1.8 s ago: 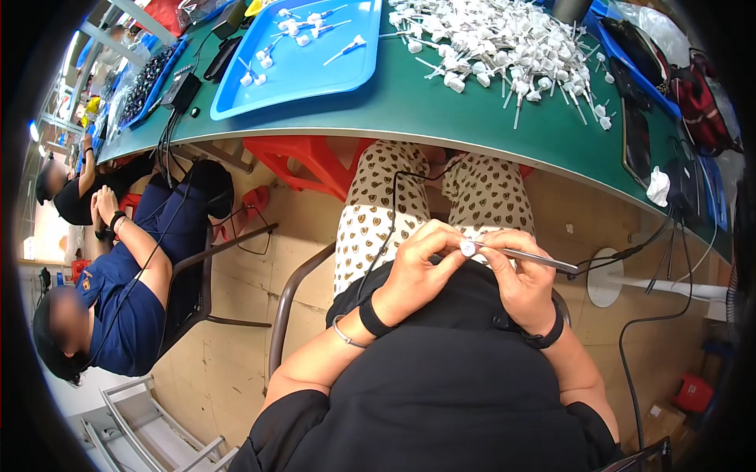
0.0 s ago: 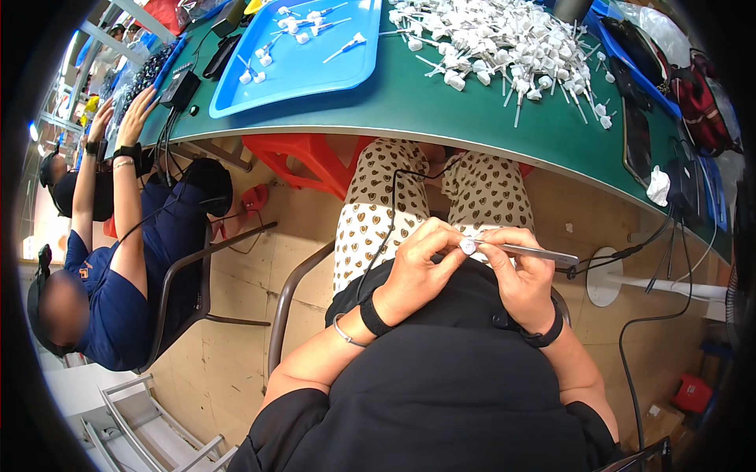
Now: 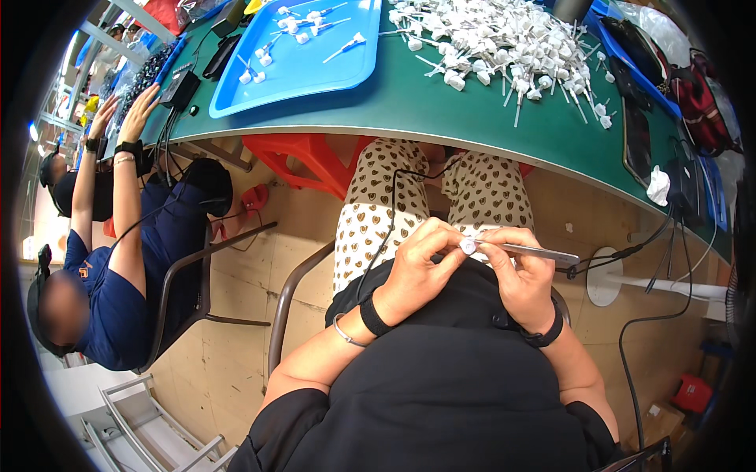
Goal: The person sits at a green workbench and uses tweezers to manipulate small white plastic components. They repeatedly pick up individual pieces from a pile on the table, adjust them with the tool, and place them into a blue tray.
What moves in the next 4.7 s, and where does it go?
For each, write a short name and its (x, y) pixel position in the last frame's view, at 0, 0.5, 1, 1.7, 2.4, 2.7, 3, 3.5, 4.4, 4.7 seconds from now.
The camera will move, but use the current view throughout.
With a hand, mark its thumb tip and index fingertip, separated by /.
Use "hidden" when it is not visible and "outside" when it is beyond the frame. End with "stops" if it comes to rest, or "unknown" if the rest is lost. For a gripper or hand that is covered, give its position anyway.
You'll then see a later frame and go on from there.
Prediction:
metal tweezers: (528, 251) (523, 253) (528, 255) (527, 253) (520, 256) (528, 250) (528, 251) (523, 255) (542, 257) (541, 257)
left hand: (465, 249)/(465, 244) (464, 250)/(466, 244) (464, 250)/(465, 244) (465, 250)/(466, 243) (464, 253)/(465, 247) (465, 249)/(462, 244) (464, 247)/(463, 242) (465, 248)/(464, 244) (444, 79)/(455, 75) (471, 67)/(460, 62)
right hand: (484, 246)/(487, 238) (481, 247)/(484, 242) (483, 249)/(485, 240) (480, 247)/(484, 239) (475, 250)/(480, 246) (480, 250)/(486, 237) (483, 247)/(487, 237) (479, 246)/(485, 238) (492, 250)/(503, 235) (490, 252)/(503, 236)

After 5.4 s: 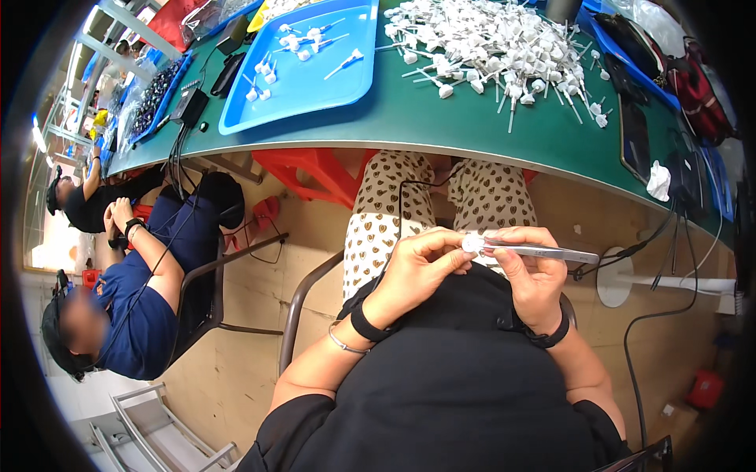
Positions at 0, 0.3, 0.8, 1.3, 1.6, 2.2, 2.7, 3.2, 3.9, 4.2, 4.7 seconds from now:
metal tweezers: (541, 250) (536, 252) (528, 252) (527, 251) (525, 252) (524, 252) (524, 250) stops
right hand: (495, 249)/(501, 237) (489, 252)/(494, 241) (483, 252)/(486, 242) (482, 251)/(485, 242) (481, 252)/(485, 243) (480, 251)/(483, 243) (481, 250)/(483, 245) (480, 253)/(483, 246) (481, 251)/(483, 243) stops

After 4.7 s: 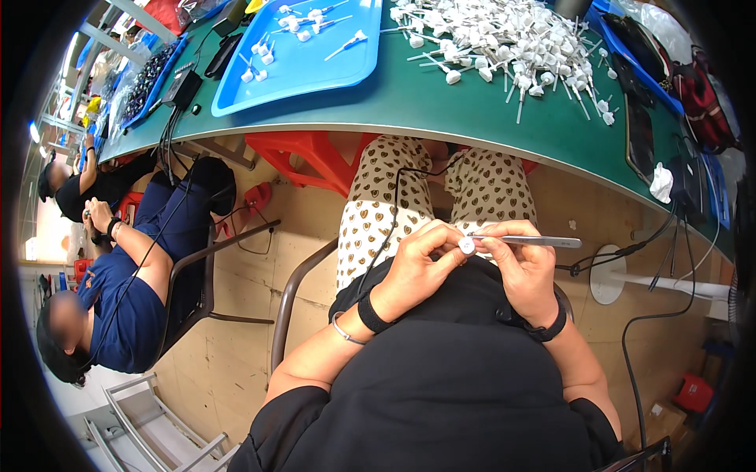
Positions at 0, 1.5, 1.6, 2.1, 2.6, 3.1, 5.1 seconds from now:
metal tweezers: (527, 240) (525, 247) (524, 248) (523, 248) (524, 249) (522, 251) (551, 241)
white plastic stemmed component: (467, 244) (465, 244) (465, 245) (466, 245) (468, 247) (467, 247) (282, 46)
white plastic stemmed component: (452, 77) (452, 77) (452, 77) (452, 77) (452, 77) (452, 77) (446, 48)
left hand: (468, 249)/(465, 247) (464, 250)/(461, 246) (464, 249)/(461, 246) (463, 251)/(461, 247) (463, 253)/(463, 248) (464, 255)/(464, 248) (439, 58)/(437, 50)
right hand: (485, 241)/(486, 232) (481, 246)/(484, 236) (480, 246)/(484, 237) (480, 247)/(483, 238) (480, 247)/(482, 241) (476, 250)/(480, 245) (505, 239)/(512, 224)

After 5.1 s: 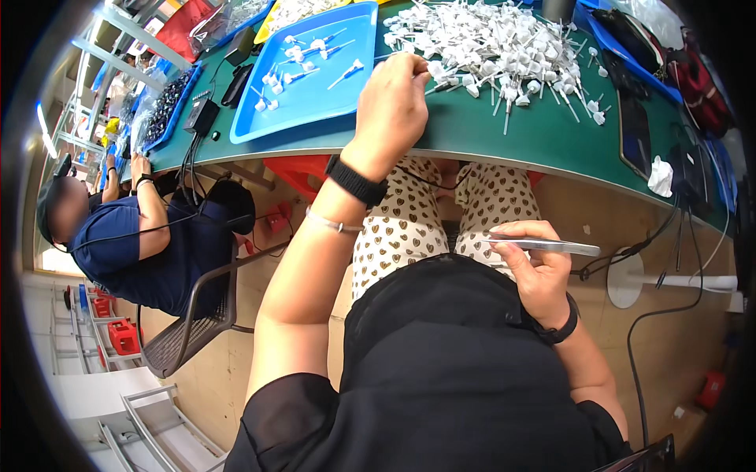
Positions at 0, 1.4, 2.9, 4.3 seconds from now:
metal tweezers: (543, 244) (521, 258) (521, 257) (523, 248)
white plastic stemmed component: (432, 71) (471, 256) stops
left hand: (429, 80)/(426, 73) (464, 266)/(472, 253) stops
right hand: (499, 246)/(505, 231) (477, 256)/(482, 248) (479, 257)/(483, 250) (482, 251)/(483, 248)

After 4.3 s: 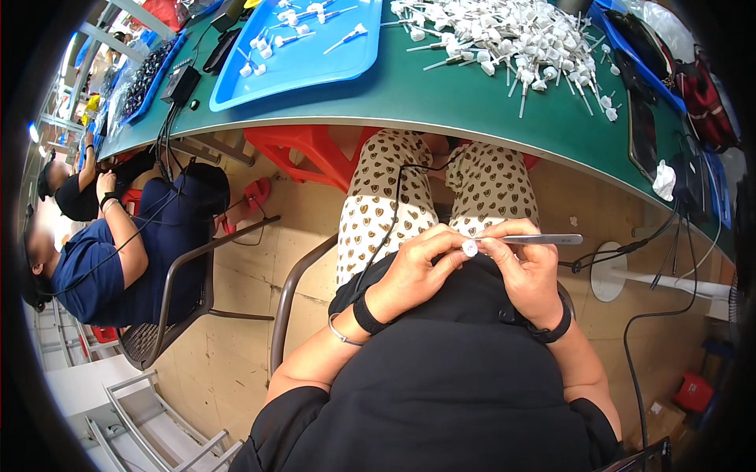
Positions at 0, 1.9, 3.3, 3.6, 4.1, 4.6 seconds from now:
metal tweezers: (529, 238) (529, 247) (529, 245) (517, 259) (539, 230) (534, 229)
white plastic stemmed component: (469, 248) (470, 247) (471, 247) (468, 248) (462, 232) (455, 230)
left hand: (465, 255)/(470, 246) (463, 253)/(470, 246) (464, 253)/(474, 245) (464, 256)/(472, 246) (457, 246)/(463, 224) (452, 241)/(460, 217)
right hand: (486, 239)/(487, 236) (484, 245)/(489, 238) (481, 244)/(487, 241) (476, 251)/(481, 246) (498, 235)/(501, 221) (494, 235)/(497, 223)

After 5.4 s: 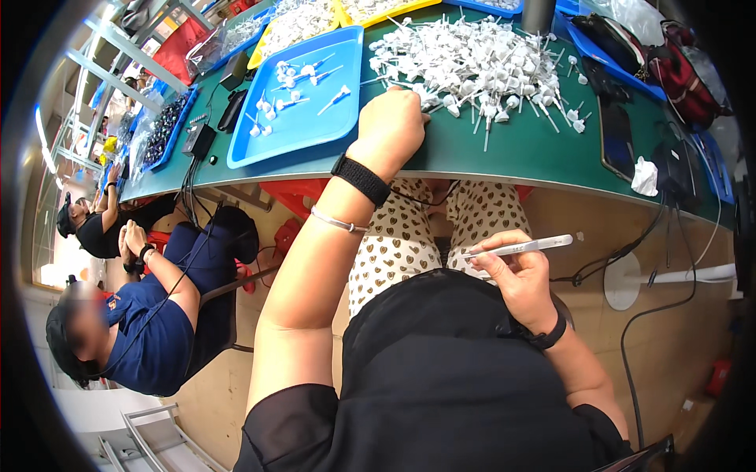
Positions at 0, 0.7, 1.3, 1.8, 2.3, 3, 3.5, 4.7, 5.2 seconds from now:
metal tweezers: (520, 248) (522, 242) (539, 239) (516, 258) (508, 264) (510, 260) stops
white plastic stemmed component: hidden (399, 78) (458, 242) (460, 260) (455, 267) stops
left hand: (423, 118)/(413, 113) (397, 72)/(407, 83) (462, 249)/(469, 242) (461, 272)/(469, 261) (457, 274)/(462, 266) stops
right hand: (479, 255)/(481, 246) (481, 251)/(484, 245) (508, 242)/(509, 227) (474, 263)/(477, 250) (466, 268)/(469, 258) stops

